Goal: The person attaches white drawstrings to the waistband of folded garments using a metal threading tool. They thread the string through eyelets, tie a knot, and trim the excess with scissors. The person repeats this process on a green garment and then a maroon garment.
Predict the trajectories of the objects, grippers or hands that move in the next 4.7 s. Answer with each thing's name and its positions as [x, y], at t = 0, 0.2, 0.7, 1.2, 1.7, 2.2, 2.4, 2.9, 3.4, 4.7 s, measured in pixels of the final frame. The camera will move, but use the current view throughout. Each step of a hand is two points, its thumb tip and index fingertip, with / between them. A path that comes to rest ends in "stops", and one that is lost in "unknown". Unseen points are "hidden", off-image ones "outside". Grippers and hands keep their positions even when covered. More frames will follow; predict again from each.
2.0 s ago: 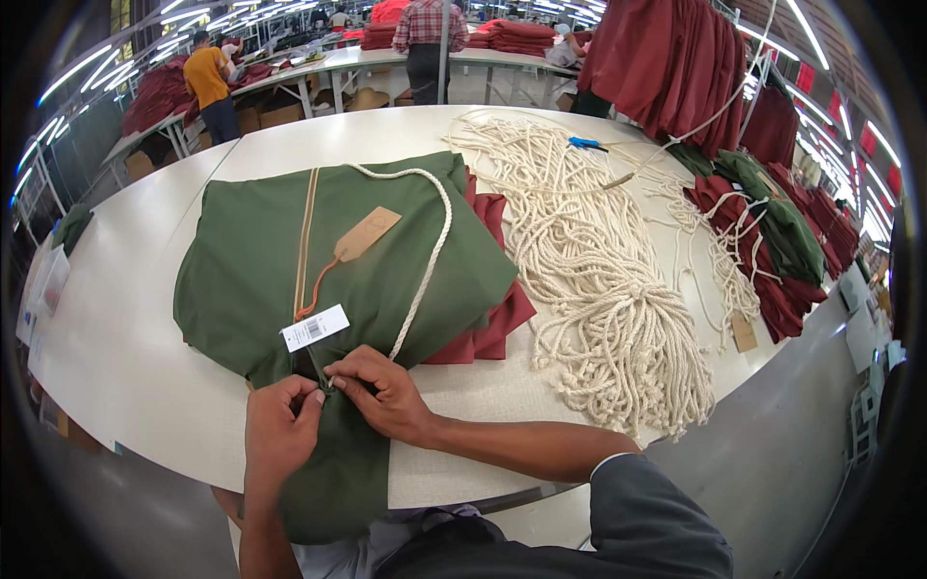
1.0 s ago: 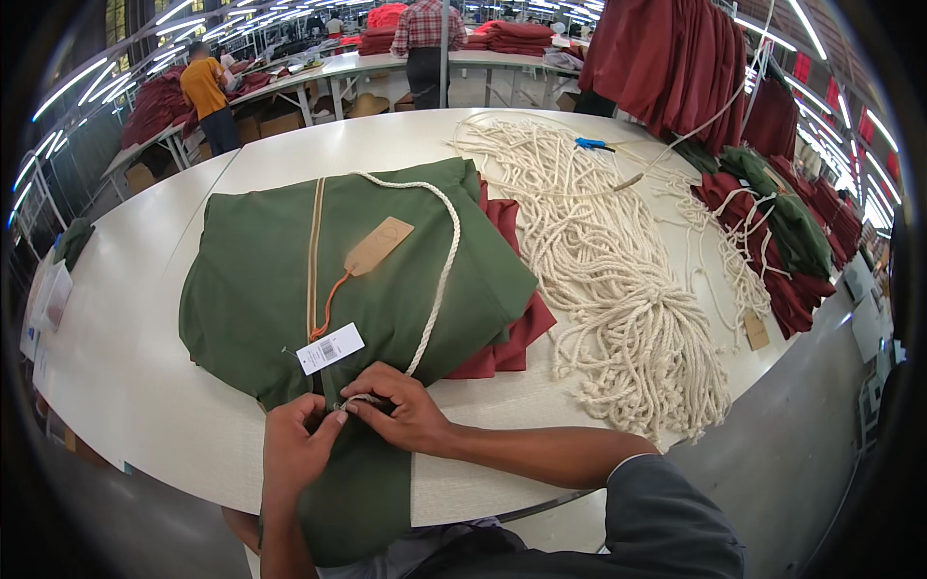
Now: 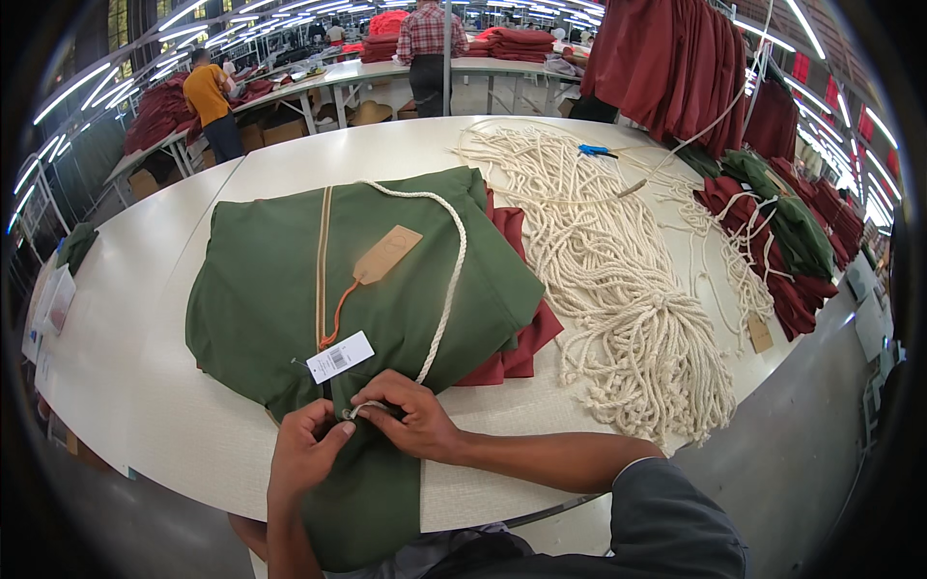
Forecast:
green hooded jacket: [362, 308] [361, 309] [361, 308] [360, 309] [358, 309] [359, 308] [359, 309] [356, 310] [352, 313] [340, 307]
left hand: [351, 427]/[349, 425] [353, 425]/[352, 422] [352, 422]/[341, 421] [351, 419]/[339, 412] [351, 421]/[343, 425] [350, 417]/[346, 418] [352, 420]/[342, 423] [355, 416]/[343, 411] [350, 414]/[341, 411] [315, 459]/[314, 461]
right hand: [365, 411]/[357, 400] [365, 411]/[355, 403] [361, 410]/[362, 402] [359, 412]/[361, 404] [361, 412]/[352, 401] [359, 410]/[354, 399] [359, 408]/[361, 400] [360, 408]/[364, 403] [363, 419]/[340, 391] [339, 401]/[331, 387]

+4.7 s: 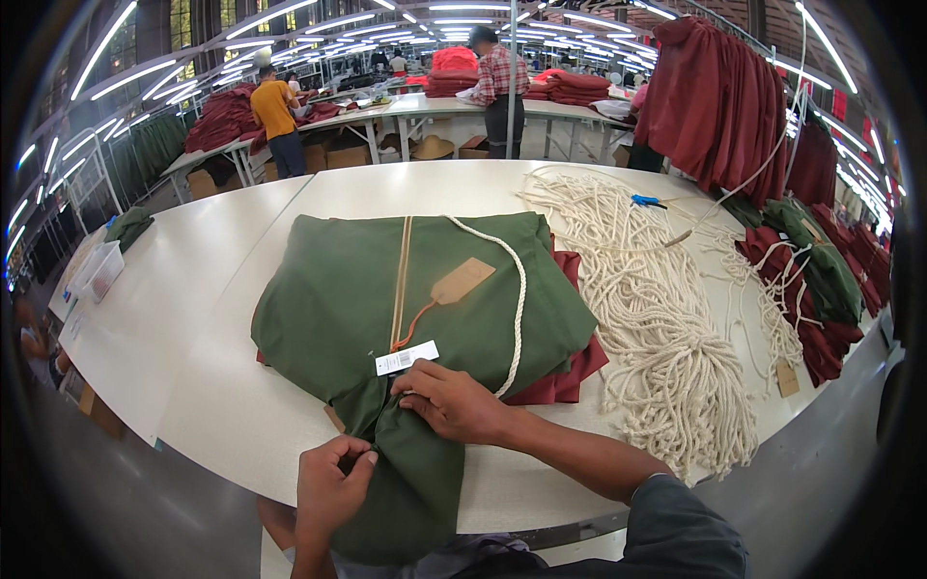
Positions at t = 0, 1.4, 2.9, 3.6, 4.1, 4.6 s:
white drawstring: [520, 301] [518, 310] [517, 314] [512, 284] [486, 270] [469, 288]
left hand: [370, 455]/[367, 457] [371, 465]/[366, 457] [360, 474]/[357, 468] [307, 527]/[296, 527] [314, 516]/[306, 509] [360, 487]/[356, 473]
right hand: [404, 405]/[399, 391] [392, 450]/[378, 439] [394, 459]/[382, 445] [433, 377]/[417, 372] [443, 377]/[415, 360] [432, 452]/[419, 442]

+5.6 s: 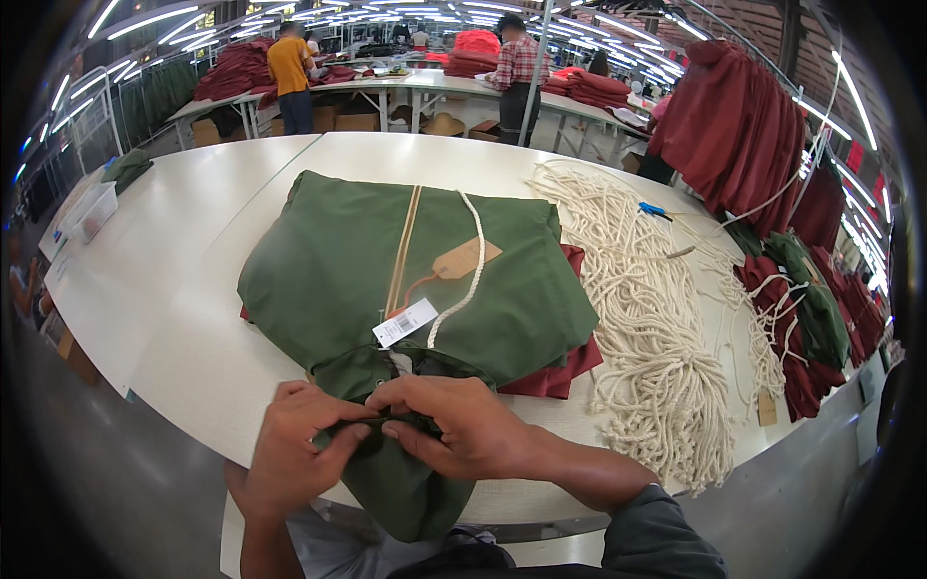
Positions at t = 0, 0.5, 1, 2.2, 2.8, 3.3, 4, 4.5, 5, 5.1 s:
green hooded jacket: [413, 292] [417, 291] [418, 290] [413, 291] [413, 291] [410, 293] [352, 313] [399, 299] [424, 291] [424, 291]
white drawstring: [479, 266] [482, 265] [483, 265] [478, 265] [477, 266] [436, 262] [394, 290] [431, 282] [438, 254] [437, 255]
left hand: [353, 428]/[365, 415] [360, 418]/[372, 411] [348, 407]/[367, 399] [289, 384]/[304, 382] [341, 427]/[339, 375] [287, 489]/[266, 478] [388, 525]/[377, 508] [381, 422]/[382, 409] [373, 386]/[375, 376] [385, 384]/[387, 375]
right hand: [388, 430]/[376, 400] [389, 420]/[379, 395] [384, 420]/[385, 388] [414, 406]/[440, 400] [392, 426]/[419, 416] [415, 362]/[432, 368] [410, 502]/[384, 465] [454, 417]/[468, 390] [417, 374]/[423, 365] [401, 382]/[410, 370]

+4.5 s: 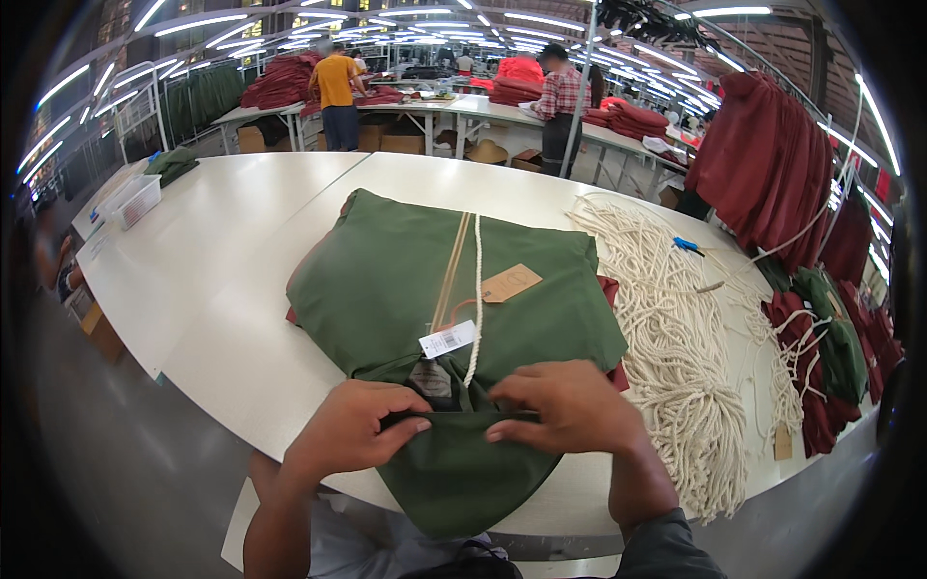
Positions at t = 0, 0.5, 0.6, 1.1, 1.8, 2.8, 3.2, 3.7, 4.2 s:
green hooded jacket: [449, 314] [471, 309] stops
white drawstring: [479, 301] [487, 277] stops
left hand: [419, 425]/[422, 413] [416, 392]/[418, 383] [427, 391]/[430, 383] [406, 378]/[411, 367] [421, 387]/[427, 376] [399, 377]/[410, 366] stops
right hand: [489, 425]/[504, 402] [459, 383]/[465, 376] [443, 390]/[452, 380] [477, 367]/[473, 356] [450, 385]/[456, 376] [455, 370]/[457, 362] [455, 377]/[456, 370] stops

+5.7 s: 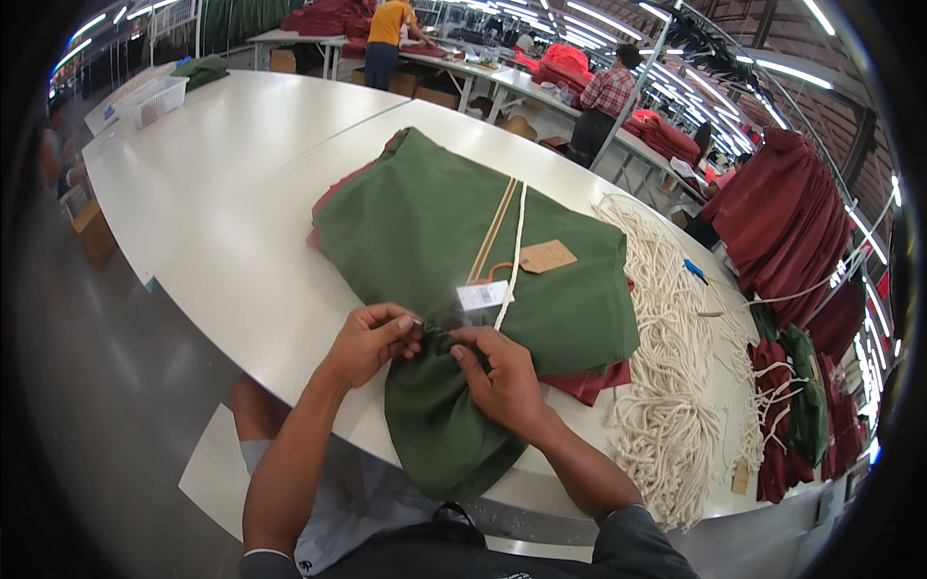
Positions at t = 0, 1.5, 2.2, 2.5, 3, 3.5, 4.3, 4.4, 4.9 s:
green hooded jacket: [471, 281] [502, 281] [503, 277] stops
white drawstring: [517, 253] [525, 242] [528, 243] [530, 241] [529, 241] [530, 240] stops
thin metal threading tool: [426, 324] [418, 234] [420, 240] [424, 252] [410, 262] [405, 268] [400, 262] [392, 270] [394, 255]
left hand: [407, 317]/[416, 320] [404, 207]/[417, 217] [428, 252]/[438, 256] [427, 255]/[437, 257] [435, 308]/[456, 282] [439, 308]/[465, 285] [448, 300]/[453, 287] [439, 300]/[448, 286] [441, 295]/[442, 282]
right hand: [456, 350]/[457, 334] [467, 323]/[469, 305] [450, 314]/[462, 313] [449, 314]/[463, 312] [454, 318]/[461, 317] [460, 317]/[464, 313] [472, 297]/[478, 291] [469, 297]/[472, 292] [463, 298]/[465, 299]

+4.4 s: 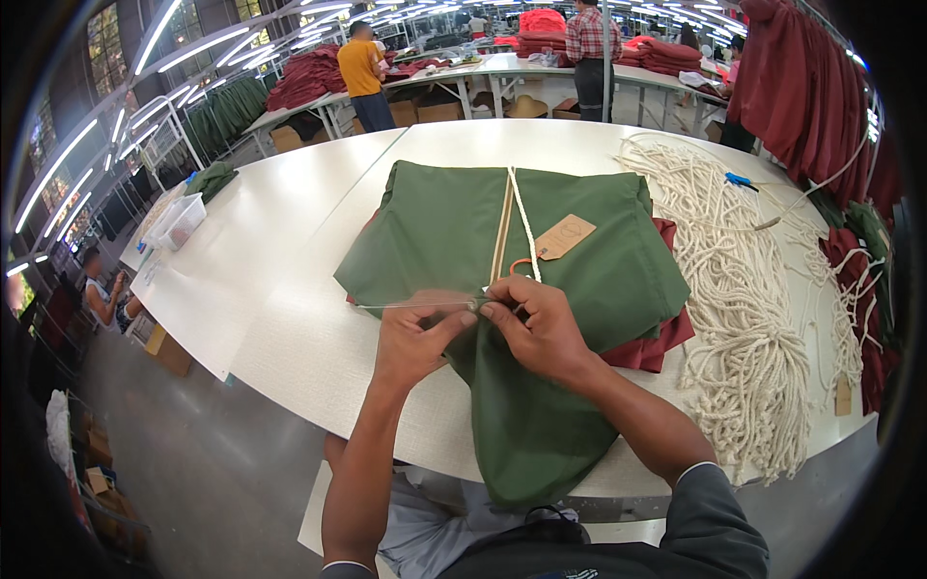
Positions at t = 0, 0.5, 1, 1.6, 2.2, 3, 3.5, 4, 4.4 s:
green hooded jacket: [511, 269] [512, 271] [528, 271] [526, 279] [515, 292] [469, 294] [458, 308] [467, 316] [498, 324]
white drawstring: [526, 226] [526, 224] [530, 225] [528, 233] [433, 280] [440, 301] [440, 301] [440, 301] [447, 297]
thin metal threading tool: [413, 305] [407, 293] [387, 295] [358, 287] [343, 241] [434, 241] stops
left hand: [464, 318]/[468, 302] [460, 314]/[459, 301] [441, 319]/[439, 302] [399, 289]/[394, 290] [372, 239]/[375, 249] [496, 445]/[495, 433] [494, 487]/[493, 453] [460, 516]/[422, 509] [477, 562]/[471, 540]
right hand: [484, 308]/[488, 302] [478, 312]/[483, 310] [465, 324]/[467, 318] [464, 335]/[477, 338] [595, 417]/[625, 417] [529, 449]/[563, 437] [491, 474]/[520, 458] [472, 460]/[512, 446] [472, 239]/[487, 236]

